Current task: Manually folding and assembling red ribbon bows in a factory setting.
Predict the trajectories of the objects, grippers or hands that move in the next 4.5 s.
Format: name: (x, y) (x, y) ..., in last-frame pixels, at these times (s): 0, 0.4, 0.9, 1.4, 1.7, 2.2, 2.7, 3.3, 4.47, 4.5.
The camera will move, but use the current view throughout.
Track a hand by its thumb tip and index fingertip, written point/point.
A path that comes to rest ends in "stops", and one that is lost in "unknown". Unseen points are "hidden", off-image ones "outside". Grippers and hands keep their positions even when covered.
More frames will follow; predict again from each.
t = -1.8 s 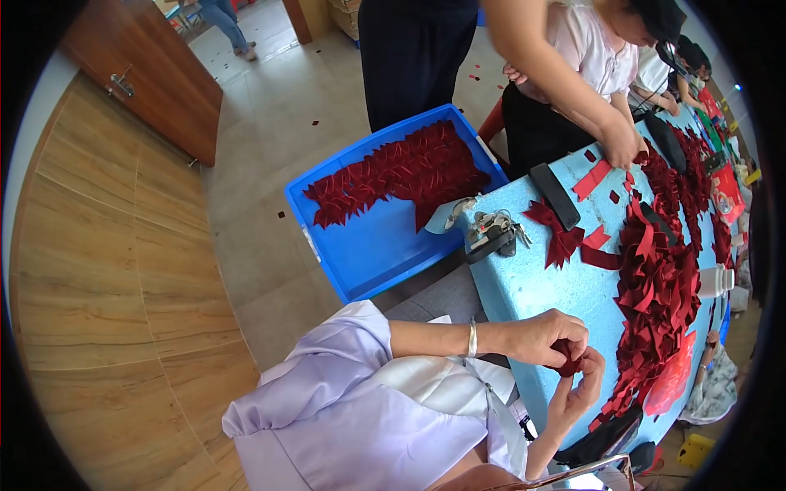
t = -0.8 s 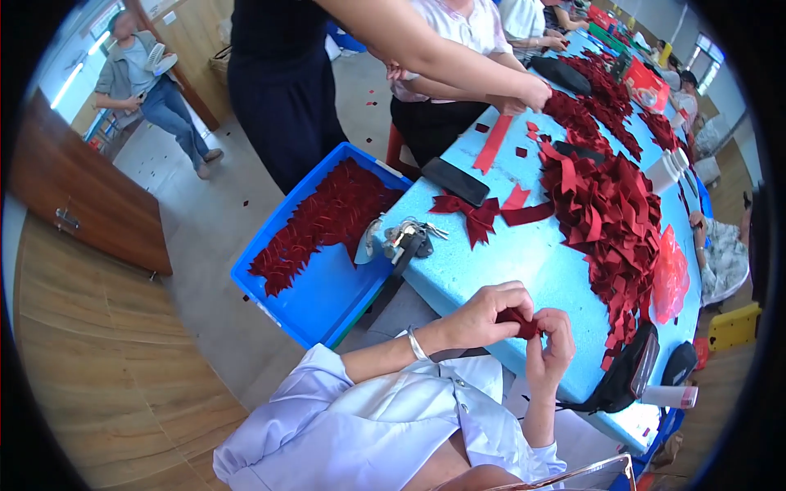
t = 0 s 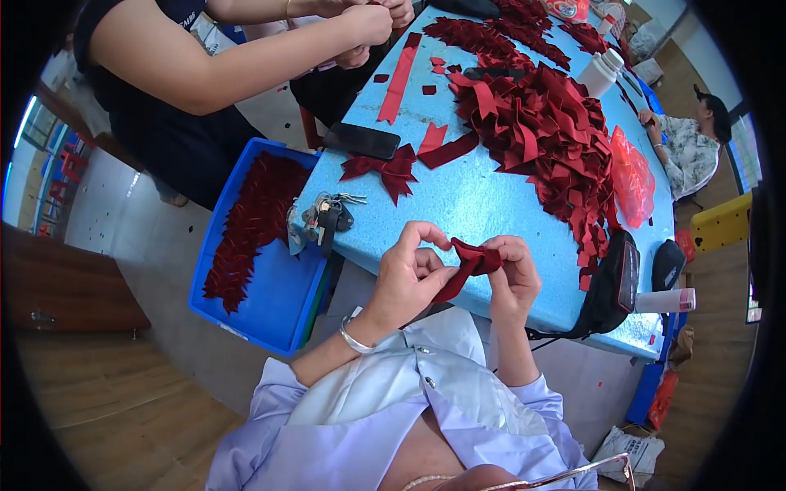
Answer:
dark red ribbon bow: (470, 263) (470, 260) (472, 255) (473, 256) (474, 263) (477, 258) (475, 257) (479, 262) (485, 258) (485, 257)
left hand: (451, 269)/(446, 249) (458, 267)/(459, 253) (460, 261)/(457, 257) (460, 254)/(463, 251) (461, 265)/(465, 262) (462, 256)/(459, 253) unknown
right hand: (490, 262)/(493, 257) (484, 260)/(489, 255) (485, 258)/(490, 250) (488, 257)/(492, 251) (492, 259)/(494, 253) (494, 271)/(506, 256) (490, 269)/(500, 253) (498, 264)/(500, 239) (506, 262)/(511, 247) (507, 262)/(512, 247)

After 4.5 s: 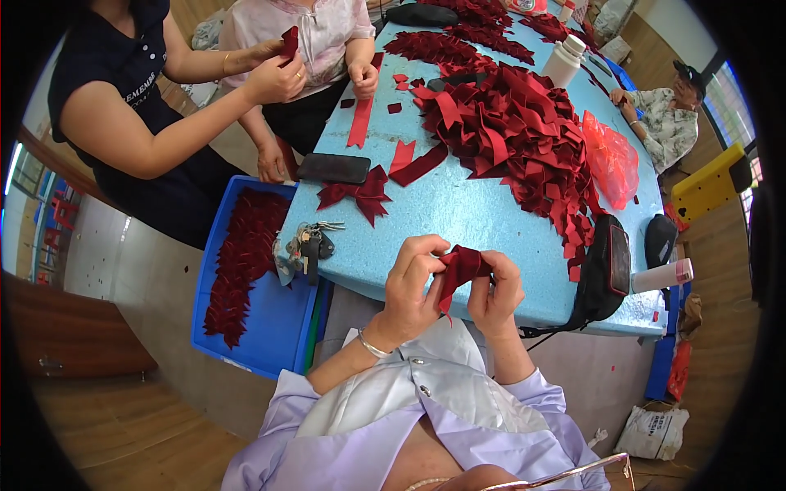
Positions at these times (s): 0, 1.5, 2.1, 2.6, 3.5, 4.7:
dark red ribbon bow: (462, 266) (470, 265) (468, 259) (470, 252) stops
left hand: (448, 269)/(443, 265) (453, 260)/(445, 262) (455, 248)/(449, 247) (456, 247)/(449, 245) (432, 234)/(432, 236) (455, 255)/(453, 243)
right hand: (486, 268)/(487, 252) (489, 261)/(487, 248) (489, 260)/(486, 247) (486, 254)/(484, 242) (487, 251)/(488, 242) (491, 248)/(492, 243)

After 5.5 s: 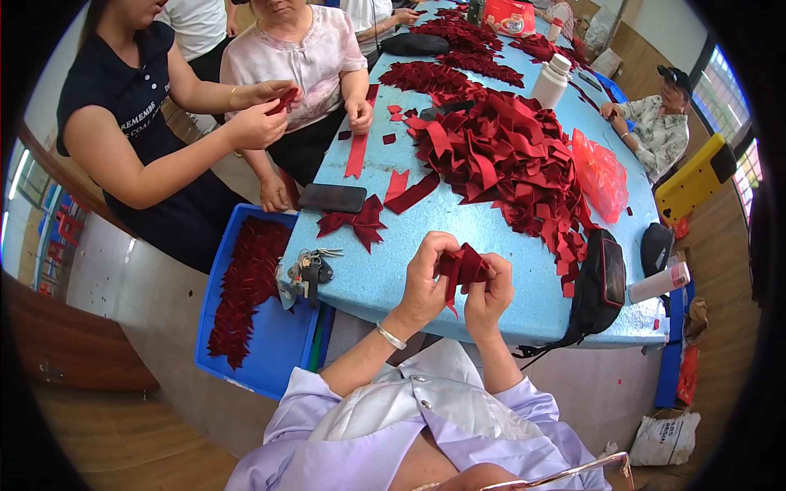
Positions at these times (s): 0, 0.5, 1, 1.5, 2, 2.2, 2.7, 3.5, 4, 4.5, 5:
left hand: (446, 272)/(456, 250) (456, 270)/(473, 249) (463, 278)/(473, 260) (465, 281)/(469, 261) (470, 276)/(473, 255) (468, 273)/(467, 253) (464, 266)/(464, 249) (471, 261)/(472, 248) (464, 265)/(464, 247) (458, 257)/(456, 244) (446, 249)/(446, 241)
right hand: (478, 266)/(482, 259) (480, 267)/(483, 261) (484, 269)/(486, 265) (484, 268)/(480, 276) (489, 258)/(474, 267) (489, 255)/(473, 265) (490, 262)/(481, 269) (498, 256)/(481, 263) (489, 260)/(483, 265) (480, 262)/(474, 271) (482, 269)/(471, 273)

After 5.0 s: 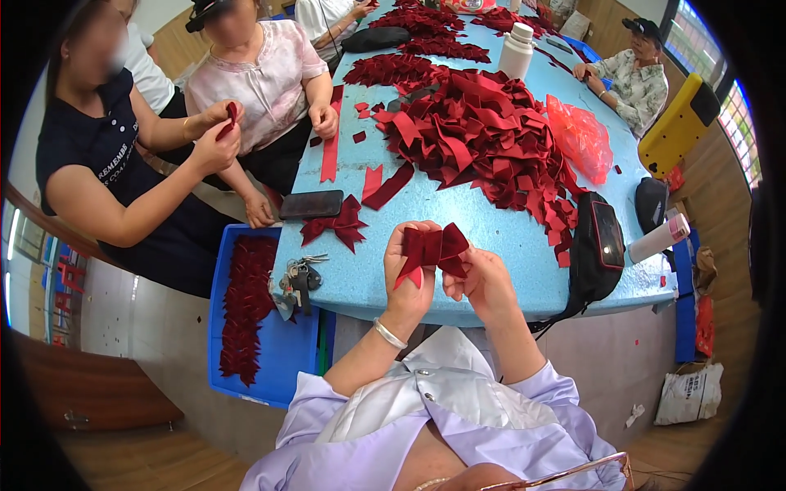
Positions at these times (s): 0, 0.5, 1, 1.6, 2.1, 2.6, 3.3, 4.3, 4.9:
dark red ribbon bow: (434, 248) (433, 248) (428, 246) (430, 248) (431, 251) (427, 251) (417, 251) (426, 263) (429, 264)
left hand: (423, 239)/(423, 230) (422, 239)/(423, 230) (415, 236)/(416, 229) (414, 232)/(418, 227) (435, 251)/(433, 234) (434, 248)/(432, 233) (413, 235)/(414, 227) (416, 245)/(422, 243) (424, 249)/(425, 245)
right hand: (464, 253)/(454, 259) (460, 253)/(448, 254) (456, 256)/(458, 254) (469, 261)/(471, 258) (450, 280)/(440, 263) (442, 275)/(439, 262) (442, 280)/(446, 273) (443, 265)/(447, 249) (451, 259)/(461, 234)

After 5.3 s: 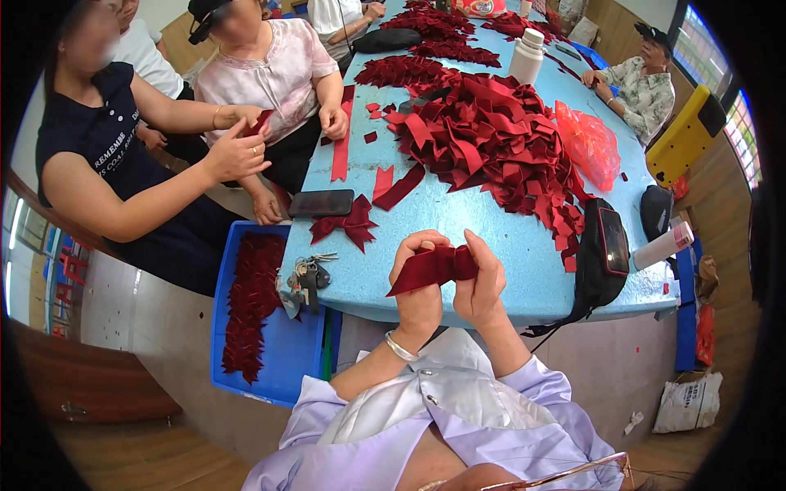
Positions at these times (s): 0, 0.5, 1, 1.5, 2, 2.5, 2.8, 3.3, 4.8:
left hand: (430, 246)/(436, 243) (434, 248)/(433, 243) (435, 250)/(433, 247) (437, 252)/(434, 249) (424, 244)/(425, 242) (434, 250)/(443, 248) (435, 248)/(444, 250) (427, 249)/(426, 245) (440, 261)/(434, 258)
right hand: (462, 261)/(469, 234) (462, 262)/(463, 236) (466, 257)/(466, 235) (466, 255)/(464, 239) (469, 259)/(470, 249) (457, 261)/(471, 241) (459, 256)/(472, 234) (453, 253)/(458, 239) (453, 254)/(446, 239)

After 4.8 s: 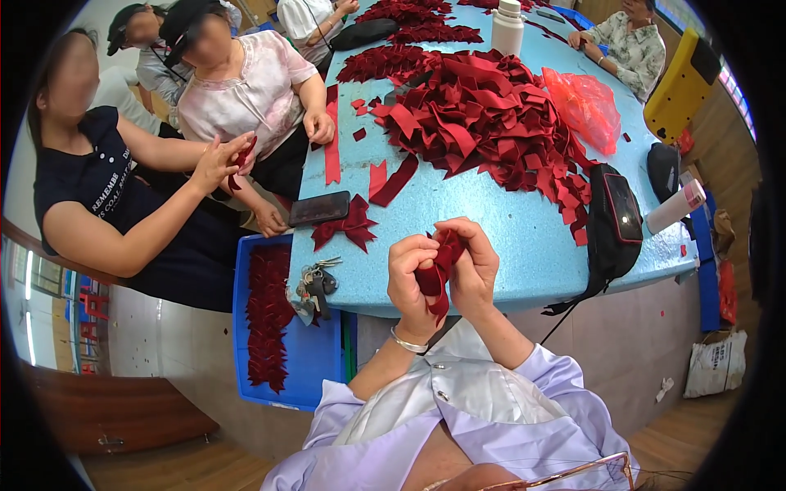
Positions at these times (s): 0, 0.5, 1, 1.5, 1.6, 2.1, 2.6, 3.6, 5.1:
dark red ribbon bow: (440, 264) (465, 270) (462, 264) (465, 277) (467, 283) (447, 248) (456, 252) (445, 251) (447, 273)
left hand: (437, 254)/(429, 252) (464, 268)/(457, 260) (463, 261)/(454, 252) (465, 266)/(459, 256) (466, 268)/(461, 261) (440, 245)/(426, 231) (458, 246)/(446, 231) (446, 246)/(436, 226) (452, 274)/(449, 249)
right hand: (450, 244)/(441, 229) (469, 252)/(460, 238) (475, 238)/(464, 238) (470, 250)/(463, 236) (471, 257)/(465, 242) (462, 231)/(453, 223) (472, 229)/(466, 220) (462, 233)/(451, 224) (475, 279)/(452, 275)

